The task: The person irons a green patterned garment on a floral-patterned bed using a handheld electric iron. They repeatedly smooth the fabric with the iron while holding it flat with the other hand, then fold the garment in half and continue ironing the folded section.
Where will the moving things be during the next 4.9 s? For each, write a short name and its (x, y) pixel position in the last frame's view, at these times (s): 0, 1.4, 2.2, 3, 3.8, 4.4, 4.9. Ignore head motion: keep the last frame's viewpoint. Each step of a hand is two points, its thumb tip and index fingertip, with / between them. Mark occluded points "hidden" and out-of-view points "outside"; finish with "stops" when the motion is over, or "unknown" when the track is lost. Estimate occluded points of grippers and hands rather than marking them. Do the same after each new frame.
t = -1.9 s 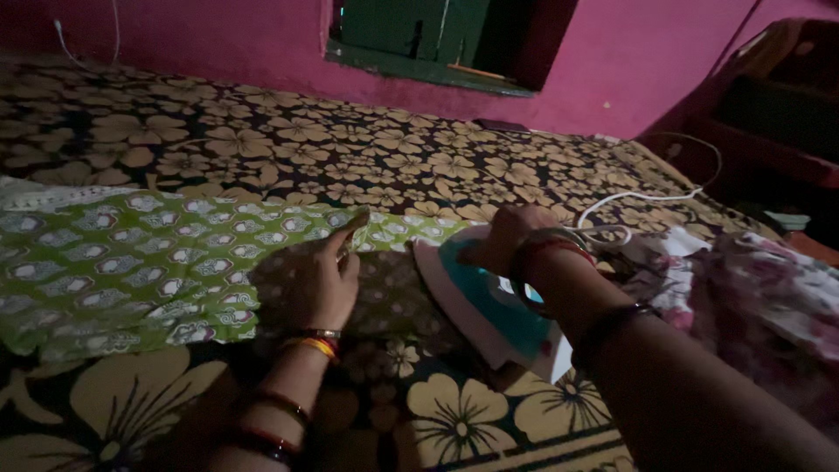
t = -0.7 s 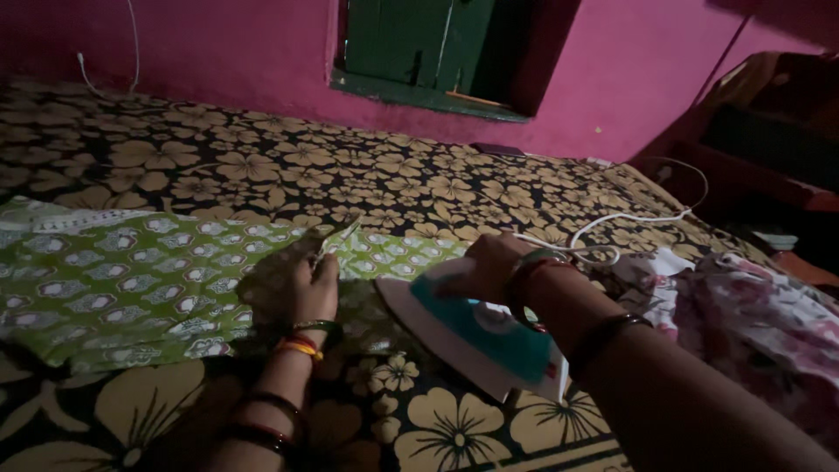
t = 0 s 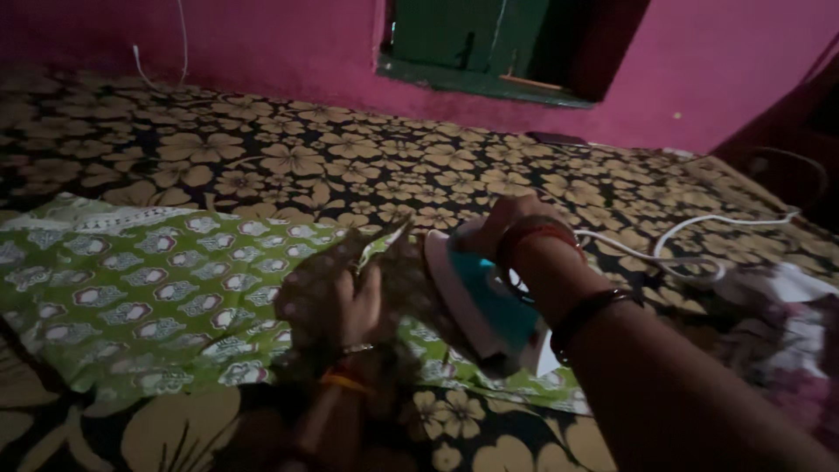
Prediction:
teal and white electric iron: (485, 302) (453, 314) (451, 313) (419, 328) (414, 295) (428, 370) (417, 321)
left hand: (373, 266)/(347, 267) (344, 255)/(342, 250) (325, 252)/(320, 247) (312, 245)/(306, 226) (316, 258)/(280, 241) (312, 271)/(253, 246) (328, 263)/(274, 225)
right hand: (454, 241)/(501, 228) (415, 263)/(464, 246) (419, 272)/(464, 244) (384, 268)/(427, 259) (364, 249)/(396, 233) (368, 316)/(427, 287) (369, 261)/(424, 241)

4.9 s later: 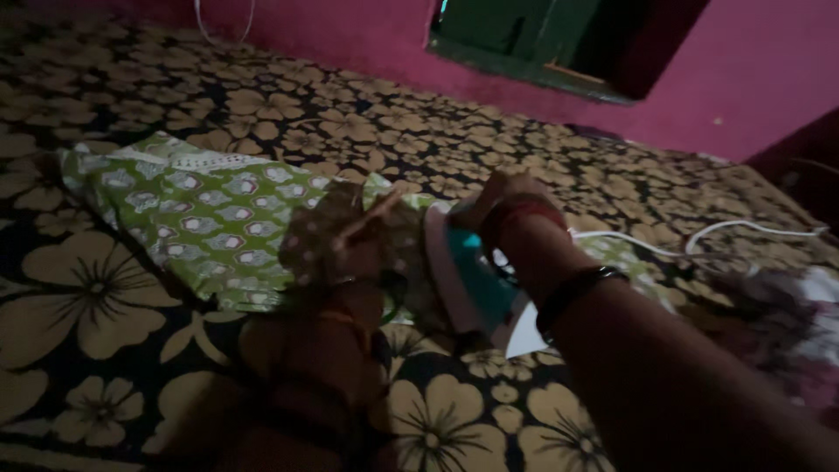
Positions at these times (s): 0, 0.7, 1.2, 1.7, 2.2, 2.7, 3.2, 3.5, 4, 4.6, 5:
teal and white electric iron: (480, 278) (488, 265) (507, 315) (504, 276) (502, 248) (525, 306) (525, 300) (514, 265) (530, 279) (551, 330) (551, 284)
left hand: (393, 217)/(347, 175) (384, 217)/(362, 187) (368, 247)/(380, 193) (375, 237)/(384, 195) (376, 212)/(376, 194) (332, 201)/(342, 189) (361, 210)/(334, 180) (376, 231)/(353, 186) (377, 221)/(353, 186) (383, 226)/(331, 175) (391, 228)/(363, 186)
right hand: (443, 215)/(492, 204) (452, 216)/(499, 194) (462, 256)/(518, 236) (472, 215)/(513, 199) (466, 196)/(515, 176) (487, 253)/(533, 231) (493, 240)/(536, 227) (484, 209)/(519, 198) (497, 225)/(532, 210) (514, 263)/(564, 250) (522, 228)/(566, 217)

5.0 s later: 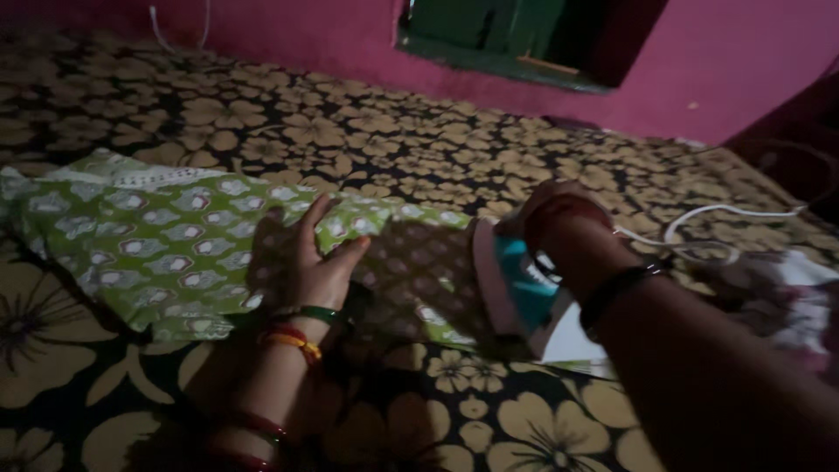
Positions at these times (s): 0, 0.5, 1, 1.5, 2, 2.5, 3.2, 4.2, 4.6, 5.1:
teal and white electric iron: (531, 286) (532, 272) (558, 333) (549, 318) (541, 275) (552, 277) (573, 324) (559, 272) (573, 324) (572, 312)
green patterned garment: (275, 262) (289, 272) (280, 259) (280, 258) (299, 266) (297, 271) (293, 267) (298, 273) (276, 264) (288, 267)
left hand: (362, 240)/(330, 198) (365, 239)/(350, 209) (346, 247)/(334, 200) (363, 246)/(340, 204) (376, 238)/(374, 205) (359, 229)/(355, 196) (370, 237)/(342, 196) (377, 237)/(364, 223) (369, 237)/(349, 226) (372, 230)/(346, 215)
right hand: (498, 231)/(542, 216) (503, 219)/(540, 205) (523, 270)/(560, 265) (547, 277)/(558, 257) (535, 218)/(550, 204) (527, 228)/(552, 224) (540, 257)/(565, 257) (535, 208)/(551, 204) (545, 257)/(558, 249) (559, 241)/(574, 240)

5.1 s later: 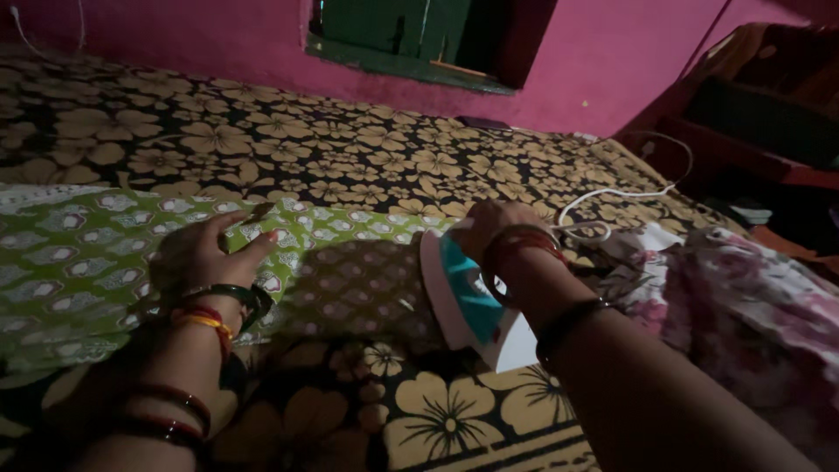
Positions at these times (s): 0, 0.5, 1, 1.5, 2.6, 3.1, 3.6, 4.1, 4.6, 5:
teal and white electric iron: (475, 296) (472, 250) (476, 280) (503, 309) (507, 282) (523, 311) (504, 260) (508, 265) (526, 310) (507, 283)
green patterned garment: (184, 275) (201, 279) (183, 276) (185, 269) (240, 276) (237, 274) (272, 284) (247, 278) (232, 271) (231, 278)
left hand: (278, 231)/(249, 218) (275, 222)/(267, 227) (269, 230)/(260, 227) (274, 236)/(254, 227) (286, 228)/(280, 225) (274, 232)/(269, 221) (295, 233)/(305, 226) (290, 230)/(296, 226) (283, 226)/(286, 221) (287, 225)/(290, 219)
right hand: (457, 230)/(474, 229) (454, 192)/(466, 180) (454, 223)/(468, 200) (481, 246)/(494, 226) (492, 219)/(501, 210) (505, 251)/(521, 232) (489, 207)/(504, 198) (487, 213)/(502, 204) (505, 250)/(522, 229) (497, 222)/(508, 215)

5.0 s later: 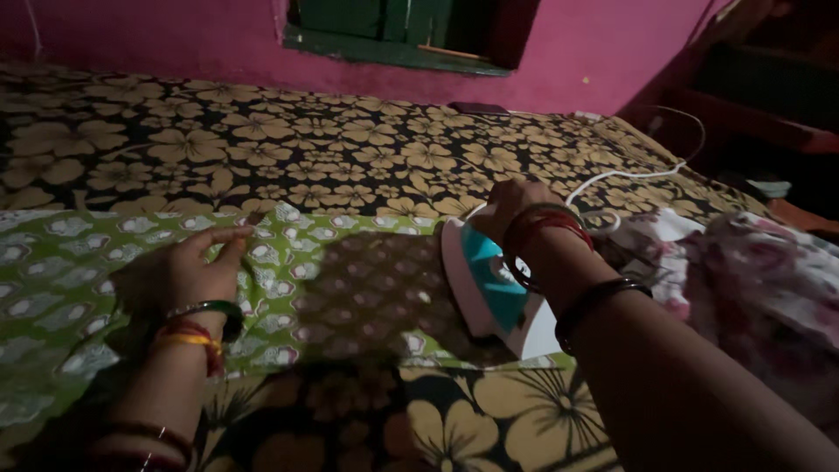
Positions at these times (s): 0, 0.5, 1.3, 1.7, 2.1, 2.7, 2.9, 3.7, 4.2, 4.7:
teal and white electric iron: (496, 283) (489, 246) (500, 323) (482, 275) (477, 242) (457, 292) (453, 321) (408, 259) (402, 261) (394, 319)
green patterned garment: (184, 299) (205, 298) (140, 300) (161, 299) (177, 303) (148, 291) (142, 292) (159, 301) (156, 305) (156, 296)
left hand: (245, 235)/(248, 228) (255, 240)/(257, 235) (238, 245)/(233, 220) (223, 237)/(239, 223) (234, 241)/(236, 220) (230, 233)/(223, 221) (231, 233)/(217, 221) (223, 236)/(217, 214) (227, 235)/(221, 221) (239, 239)/(225, 237)
right hand: (480, 216)/(493, 207) (461, 195)/(477, 188) (466, 258)/(476, 242) (452, 214)/(487, 208) (439, 188)/(479, 179) (407, 241)/(437, 234) (404, 272)/(437, 264) (369, 203)/(403, 191) (346, 213)/(379, 201) (321, 270)/(368, 259)

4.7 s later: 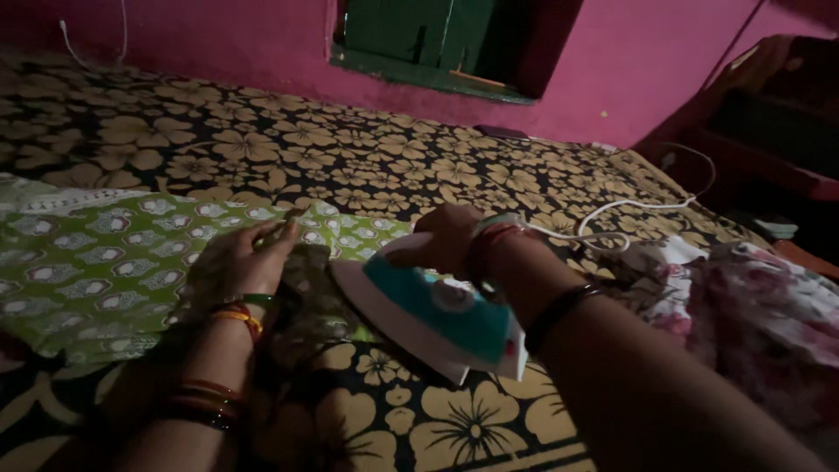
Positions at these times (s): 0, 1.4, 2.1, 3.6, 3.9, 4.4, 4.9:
teal and white electric iron: (435, 307) (394, 248) (410, 317) (377, 267) (382, 295) (387, 285) (373, 260)
left hand: (292, 229)/(278, 226) (264, 226)/(257, 209) (246, 238)/(237, 212) (244, 232)/(228, 214) (247, 226)/(215, 211) (242, 236)/(244, 240) (233, 227)/(233, 207)
right hand: (379, 257)/(414, 254) (360, 194)/(388, 190) (365, 283)/(361, 252) (339, 216)/(363, 209) (338, 247)/(356, 230) (368, 220)/(370, 212) (351, 200)/(356, 191)

